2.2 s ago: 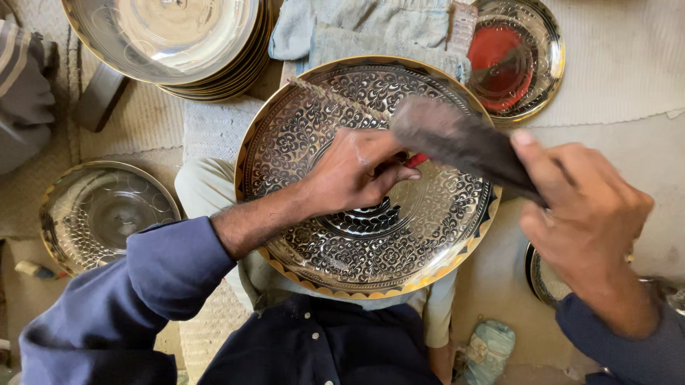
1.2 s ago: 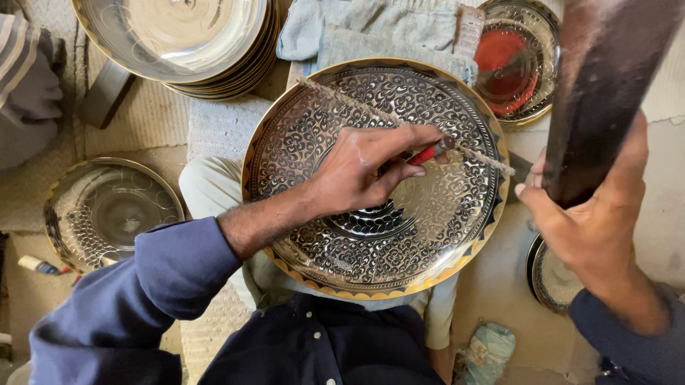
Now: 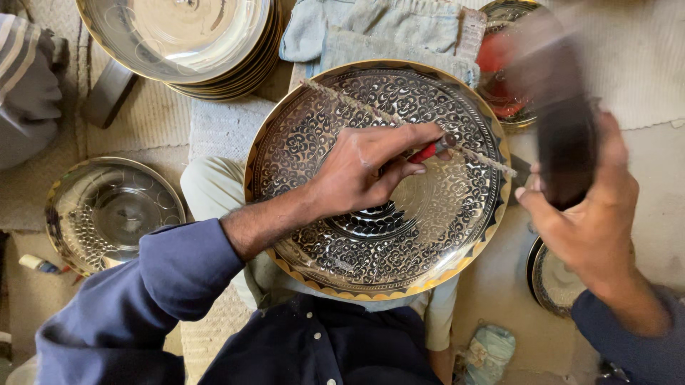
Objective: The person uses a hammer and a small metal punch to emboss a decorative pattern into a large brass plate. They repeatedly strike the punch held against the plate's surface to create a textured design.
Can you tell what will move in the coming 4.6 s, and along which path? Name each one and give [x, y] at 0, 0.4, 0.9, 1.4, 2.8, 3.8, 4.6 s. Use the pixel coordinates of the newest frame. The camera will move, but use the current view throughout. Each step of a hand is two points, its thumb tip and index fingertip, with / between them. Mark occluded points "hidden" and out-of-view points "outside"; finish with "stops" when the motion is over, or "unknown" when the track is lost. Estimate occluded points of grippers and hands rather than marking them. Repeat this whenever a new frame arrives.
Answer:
dark wooden mallet: [559, 115] [525, 121] [612, 108] [611, 95] [528, 140] [512, 167] [536, 257]
large engraved brass plate: [378, 180] [378, 180] [378, 180] [378, 180] [378, 180] [378, 180] [380, 162]
left hand: [420, 167]/[438, 128] [419, 165]/[439, 126] [420, 167]/[440, 125] [415, 165]/[440, 124] [419, 168]/[445, 134] [413, 168]/[451, 139] outside
right hand: [529, 185]/[589, 110] [529, 189]/[586, 112] [525, 176]/[611, 93] [530, 170]/[565, 143] [544, 198]/[582, 132] [548, 217]/[566, 164] [456, 261]/[509, 243]

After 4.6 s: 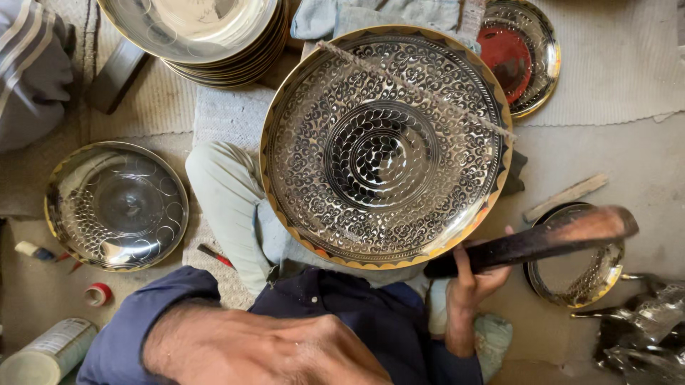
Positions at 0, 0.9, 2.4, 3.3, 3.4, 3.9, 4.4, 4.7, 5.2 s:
dark wooden mallet: [537, 242] [571, 109] [575, 114] [600, 68] [626, 79] [554, 233] [614, 187] [602, 124] [475, 114]
red-taped metal punch: hidden [273, 96] [225, 153] [237, 186] [224, 173] [378, 157] [403, 155] stops
large engraved brass plate: [386, 148] [379, 157] [367, 152] [369, 157] [367, 156] [368, 152] [358, 147] stops
left hand: outside [274, 99]/[256, 110] [246, 152]/[220, 170] [254, 184]/[233, 194] [229, 178]/[227, 168] [390, 179]/[386, 150] [418, 170]/[403, 132] [416, 169]/[404, 136] [416, 169]/[408, 138]
right hand: [459, 247]/[510, 230] [502, 167]/[532, 123] [497, 170]/[531, 130] [510, 122]/[550, 100] [518, 136]/[566, 111] [464, 226]/[506, 210] [499, 230]/[544, 199] [532, 212]/[610, 159] [533, 166]/[540, 94]

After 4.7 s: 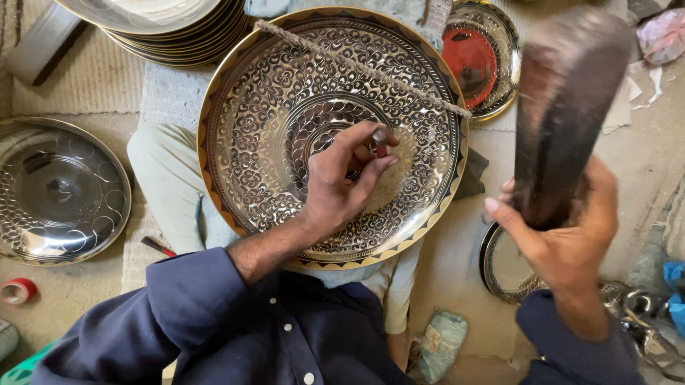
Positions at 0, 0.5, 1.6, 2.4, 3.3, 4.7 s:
dark wooden mallet: [562, 123] [453, 106] [428, 111] [462, 81] [454, 134] [533, 81]
red-taped metal punch: [380, 145] [384, 145] [383, 144] [388, 142] [385, 152] [394, 150]
right hand: [498, 204]/[567, 155] [502, 159]/[517, 87] [517, 141]/[461, 87] [502, 146]/[503, 55] [524, 160]/[466, 103] [492, 162]/[516, 85]

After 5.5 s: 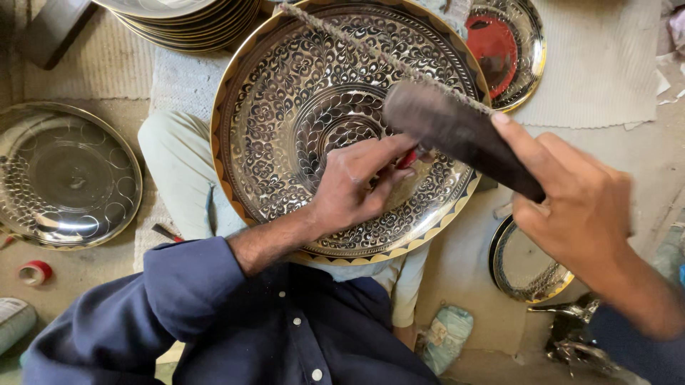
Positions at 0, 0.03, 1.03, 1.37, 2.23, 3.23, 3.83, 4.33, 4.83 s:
dark wooden mallet: [466, 137] [472, 128] [525, 111] [471, 139] [479, 153] [494, 157] [576, 138] [533, 171] [512, 231]
red-taped metal punch: [409, 158] [410, 152] [412, 157] [411, 160] [410, 165] [413, 167] [414, 172] stops
left hand: [402, 169]/[412, 133] [402, 170]/[411, 133] [396, 173]/[412, 141] [400, 173]/[416, 139] [403, 179]/[421, 149] [403, 183]/[427, 147] [407, 188]/[430, 152] [403, 189]/[431, 158] [407, 187]/[421, 153]
right hand: [524, 183]/[523, 116] [523, 189]/[514, 119] [516, 180]/[573, 99] [523, 191]/[525, 118] [516, 194]/[530, 131] [516, 202]/[526, 152] [508, 208]/[581, 146] [509, 201]/[536, 167] [432, 225]/[490, 220]

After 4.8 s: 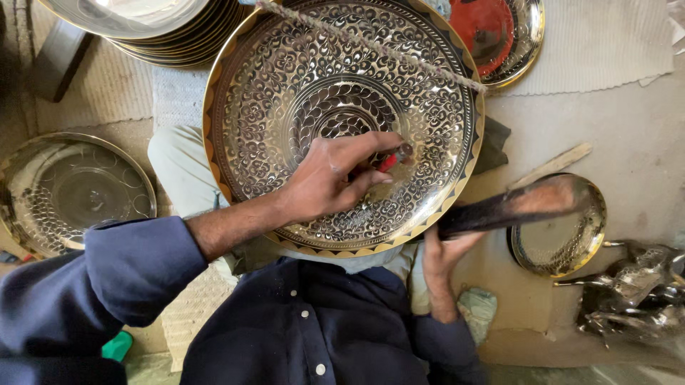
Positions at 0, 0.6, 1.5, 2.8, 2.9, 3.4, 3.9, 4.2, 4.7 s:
dark wooden mallet: [512, 210] [599, 200] [495, 131] [496, 163] [497, 164] [450, 166] [459, 158] [448, 164] [457, 163]
left hand: [387, 174]/[397, 137] [387, 172]/[397, 133] [383, 174]/[400, 139] [379, 181]/[407, 148] [376, 179]/[406, 149] [370, 179]/[410, 147] [374, 183]/[408, 153] [376, 182]/[408, 148] [374, 181]/[398, 152]
right hand: [429, 211]/[487, 200] [525, 201]/[629, 165] [489, 194]/[521, 123] [473, 205]/[511, 155] [479, 208]/[497, 160] [482, 202]/[512, 161] [482, 208]/[502, 161] [492, 200]/[508, 167] [477, 213]/[502, 155]

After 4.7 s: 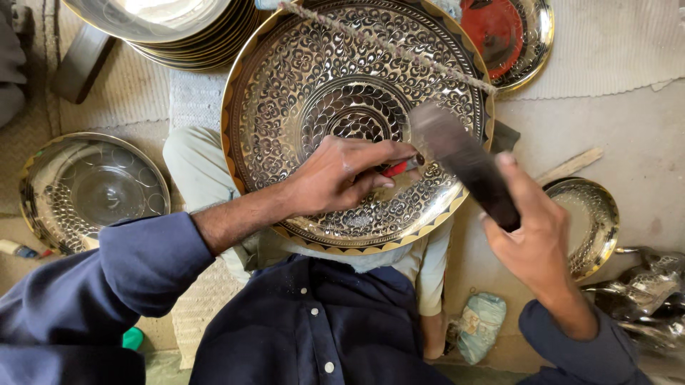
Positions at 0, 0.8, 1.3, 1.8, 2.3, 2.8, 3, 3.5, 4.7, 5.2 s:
dark wooden mallet: [468, 164] [606, 215] [520, 150] [479, 174] [454, 174] [491, 174] [465, 180] [496, 180] [559, 190] [508, 240]
red-taped metal punch: [400, 167] [399, 167] [399, 168] [400, 170] [396, 174] [398, 175] [398, 176] [396, 179] stops
large engraved brass plate: [358, 122] [358, 122] [358, 122] [358, 122] [358, 122] [358, 122] [358, 122] [358, 122] [358, 122] [372, 122]
left hand: [384, 181]/[409, 152] [388, 183]/[409, 149] [383, 181]/[409, 153] [384, 184]/[411, 154] [385, 184]/[413, 156] [382, 187]/[414, 158] [372, 184]/[411, 160] [375, 185]/[413, 162] [378, 189]/[416, 172] [384, 191]/[404, 172]
right hand: [488, 214]/[514, 156] [528, 204]/[606, 183] [477, 210]/[511, 157] [478, 211]/[519, 167] [476, 211]/[496, 156] [475, 209]/[513, 162] [473, 215]/[493, 173] [468, 223]/[512, 178] [472, 224]/[500, 199] [443, 232]/[500, 226]

